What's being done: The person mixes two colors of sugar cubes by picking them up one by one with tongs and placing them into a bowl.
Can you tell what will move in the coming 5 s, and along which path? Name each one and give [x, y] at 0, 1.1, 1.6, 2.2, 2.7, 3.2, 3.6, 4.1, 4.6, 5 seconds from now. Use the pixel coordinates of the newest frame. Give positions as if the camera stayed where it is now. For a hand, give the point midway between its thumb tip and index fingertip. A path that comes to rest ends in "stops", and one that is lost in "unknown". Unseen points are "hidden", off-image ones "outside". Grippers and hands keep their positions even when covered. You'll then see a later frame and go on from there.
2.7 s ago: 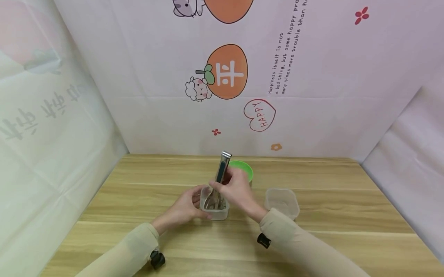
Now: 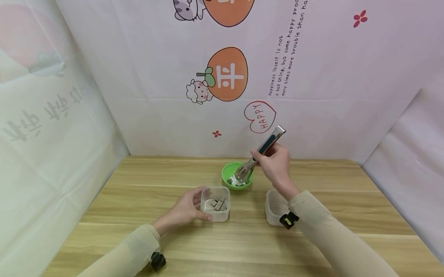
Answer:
metal tongs with dark grip: [259, 154] [226, 178] [224, 180] [225, 181] [225, 182] [230, 179] [240, 167] [258, 152] [262, 153] [262, 154]
brown sugar cube: hidden hidden hidden hidden hidden [218, 208] [219, 195] [236, 177] hidden hidden
right hand: [260, 152] [225, 179] [223, 181] [224, 183] [224, 186] [229, 178] [240, 163] [258, 148] [263, 150] [262, 150]

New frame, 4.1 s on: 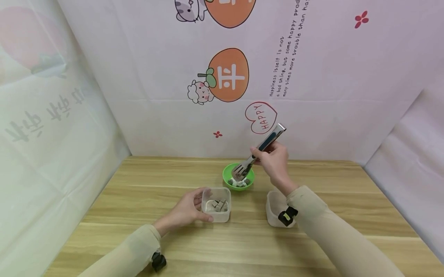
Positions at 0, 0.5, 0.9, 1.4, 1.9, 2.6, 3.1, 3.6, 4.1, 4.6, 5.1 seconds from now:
metal tongs with dark grip: [259, 152] [263, 154] [263, 154] [247, 162] [233, 178] [228, 182] [226, 182] [226, 181] [227, 181] [227, 183] [234, 176]
right hand: [258, 148] [263, 151] [263, 151] [246, 161] [231, 176] [226, 181] [224, 183] [224, 183] [225, 182] [225, 183] [233, 174]

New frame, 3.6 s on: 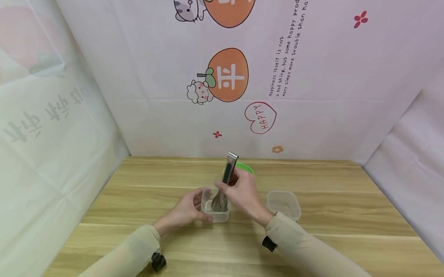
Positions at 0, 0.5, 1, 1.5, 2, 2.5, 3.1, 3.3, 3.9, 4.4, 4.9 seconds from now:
metal tongs with dark grip: [225, 182] [227, 182] [227, 183] [234, 176] [255, 158] [263, 153] [261, 153] [256, 156] [231, 179] [225, 182] [226, 181]
brown sugar cube: hidden hidden hidden [218, 203] [231, 184] [242, 179] [241, 184] hidden hidden hidden hidden
right hand: [224, 183] [224, 182] [225, 183] [233, 174] [254, 154] [263, 150] [261, 150] [255, 155] [229, 178] [224, 182] [225, 180]

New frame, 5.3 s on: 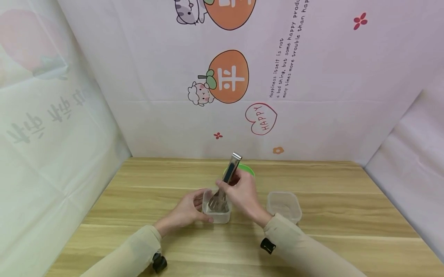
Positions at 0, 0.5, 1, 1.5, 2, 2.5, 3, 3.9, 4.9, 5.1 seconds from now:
metal tongs with dark grip: [227, 182] [225, 182] [228, 181] [245, 161] [257, 153] [256, 153] [257, 153] [229, 179] [224, 187] [225, 187]
brown sugar cube: hidden [215, 208] [216, 208] [224, 188] [237, 178] [239, 177] hidden hidden hidden hidden
right hand: [225, 181] [224, 182] [226, 179] [243, 160] [257, 149] [256, 151] [257, 150] [227, 179] [223, 189] [223, 188]

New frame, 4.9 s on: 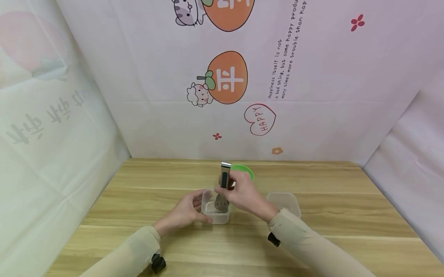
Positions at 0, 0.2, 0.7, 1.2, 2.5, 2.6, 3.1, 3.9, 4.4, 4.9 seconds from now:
metal tongs with dark grip: [223, 188] [224, 187] [231, 177] [243, 162] [257, 155] [257, 155] [241, 167] [227, 184] stops
brown sugar cube: hidden hidden [216, 205] [221, 190] hidden hidden hidden hidden hidden hidden
right hand: [222, 189] [222, 189] [229, 176] [242, 159] [258, 151] [257, 152] [239, 167] [225, 183] stops

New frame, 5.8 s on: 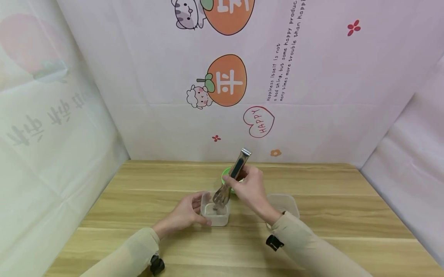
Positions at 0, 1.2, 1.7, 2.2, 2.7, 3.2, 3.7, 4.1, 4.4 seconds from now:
metal tongs with dark grip: [232, 178] [254, 155] [257, 155] [246, 161] [228, 179] [220, 184] [221, 184] [231, 174] [244, 162]
brown sugar cube: [219, 204] [238, 180] hidden hidden hidden hidden hidden hidden hidden
brown sugar cube: hidden [215, 208] [215, 208] [215, 208] [215, 208] [215, 208] [215, 208] [217, 201] [223, 188]
right hand: [231, 177] [255, 153] [256, 153] [243, 160] [227, 178] [219, 184] [220, 184] [229, 174] [242, 160]

